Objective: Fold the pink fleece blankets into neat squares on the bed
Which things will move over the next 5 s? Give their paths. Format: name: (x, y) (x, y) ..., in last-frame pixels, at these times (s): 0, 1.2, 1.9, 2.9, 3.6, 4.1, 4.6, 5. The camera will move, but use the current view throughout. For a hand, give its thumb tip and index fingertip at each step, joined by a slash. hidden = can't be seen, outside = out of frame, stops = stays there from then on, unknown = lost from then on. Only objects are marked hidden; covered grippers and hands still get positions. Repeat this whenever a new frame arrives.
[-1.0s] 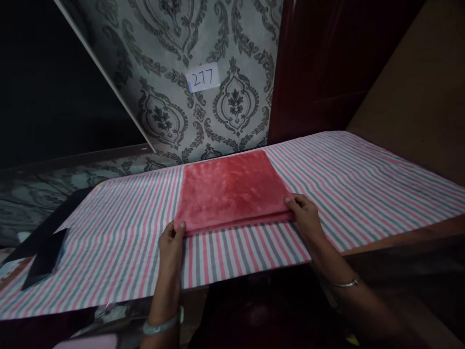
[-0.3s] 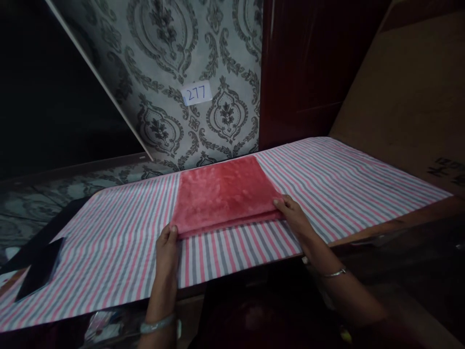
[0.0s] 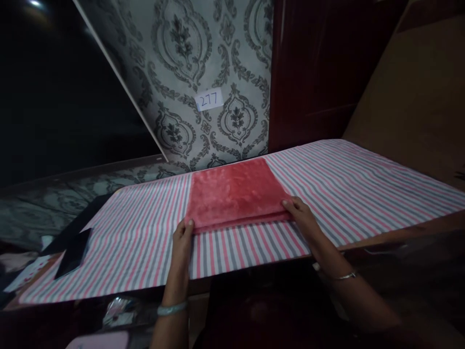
left hand: (192, 219)/(196, 220) (196, 203)/(189, 196) (199, 186)/(191, 178) (220, 183)/(211, 176) (219, 181)/(210, 174) unknown
right hand: (283, 200)/(280, 200) (280, 192)/(281, 184) (258, 179)/(260, 165) (242, 175)/(246, 168) (242, 175)/(246, 168) (242, 175)/(246, 167) (236, 184)/(231, 175) (235, 186)/(232, 181)

